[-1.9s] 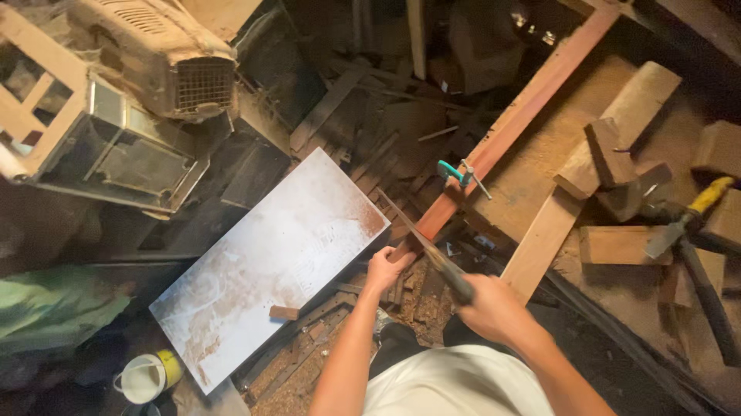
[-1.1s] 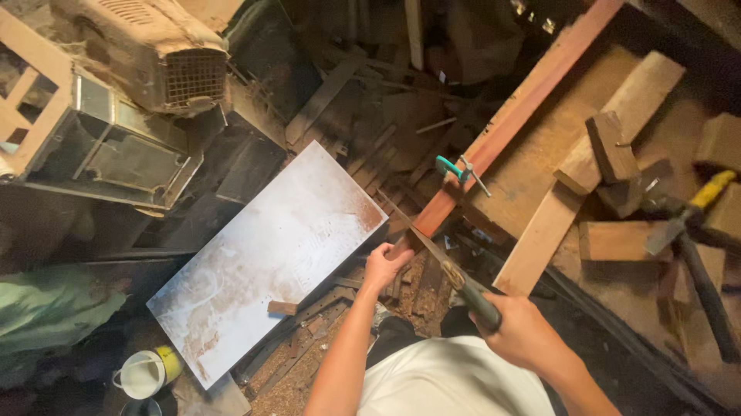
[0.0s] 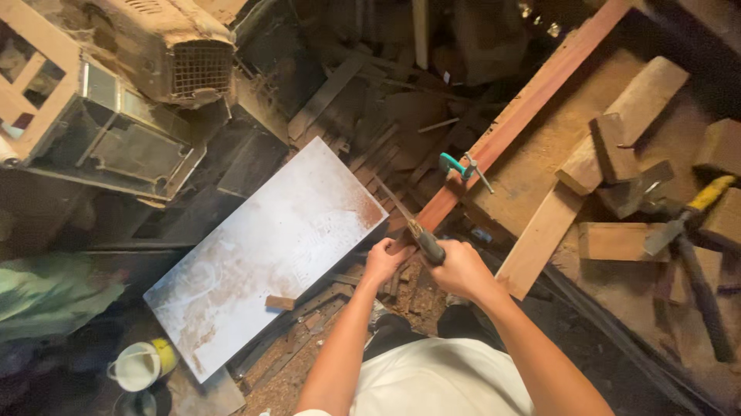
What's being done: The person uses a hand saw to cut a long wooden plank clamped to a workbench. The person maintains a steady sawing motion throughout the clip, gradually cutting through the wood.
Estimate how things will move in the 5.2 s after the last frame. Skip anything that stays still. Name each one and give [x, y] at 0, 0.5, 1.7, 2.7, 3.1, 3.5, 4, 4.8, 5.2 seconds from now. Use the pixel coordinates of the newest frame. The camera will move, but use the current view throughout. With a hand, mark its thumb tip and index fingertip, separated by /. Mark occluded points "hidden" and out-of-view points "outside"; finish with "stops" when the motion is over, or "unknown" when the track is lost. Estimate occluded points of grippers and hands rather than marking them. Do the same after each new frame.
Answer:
hand saw with dark handle: [413, 226] [418, 233] [441, 263] [425, 239] [422, 239] [451, 269] [419, 234] [439, 256] [411, 224]
right hand: [432, 268]/[433, 262] [435, 277]/[440, 274] [458, 316]/[466, 315] [442, 288]/[447, 287] [446, 287]/[451, 286] [465, 320]/[477, 323] [439, 283]/[438, 279] [457, 313]/[464, 305] [429, 270]/[436, 269]

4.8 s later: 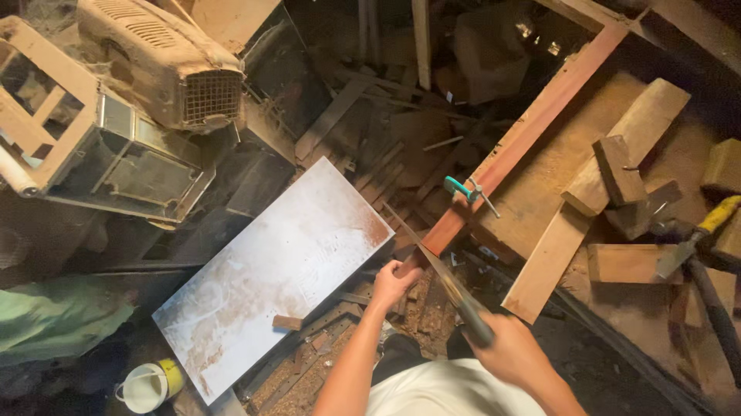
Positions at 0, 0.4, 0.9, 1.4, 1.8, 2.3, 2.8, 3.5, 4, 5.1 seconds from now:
hand saw with dark handle: [443, 275] [415, 243] [429, 265] [436, 266] [438, 268] [436, 272] [443, 257] [440, 265] [430, 253] [427, 256]
left hand: [417, 269]/[404, 268] [418, 270]/[403, 270] [411, 269]/[400, 269] [433, 279]/[403, 232] [425, 272]/[406, 228] [424, 269]/[410, 226] [424, 268]/[407, 248] [427, 265]/[407, 250] [430, 274]/[408, 261] [417, 275]/[404, 270]
right hand: [464, 333]/[470, 325] [434, 289]/[441, 288] [448, 314]/[457, 310] [457, 320]/[462, 298] [456, 320]/[465, 304] [453, 326]/[460, 310] [467, 290]/[475, 281] [456, 311]/[464, 299] [447, 284]/[457, 266] [429, 301]/[446, 282]

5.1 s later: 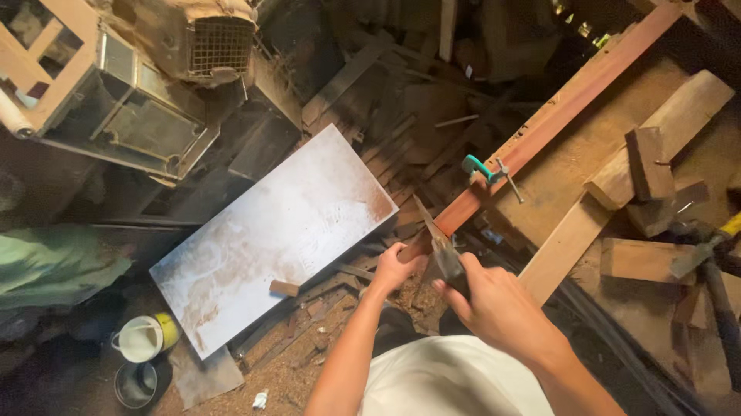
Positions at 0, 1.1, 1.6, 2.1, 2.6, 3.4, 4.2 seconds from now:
hand saw with dark handle: [441, 244] [435, 243] [426, 238] [417, 226] [417, 227] [431, 240] [428, 239]
right hand: [440, 289]/[458, 272] [443, 295]/[457, 277] [429, 274]/[440, 262] [416, 256]/[430, 241] [414, 251]/[431, 244] [445, 288]/[451, 271] [438, 282]/[441, 268]

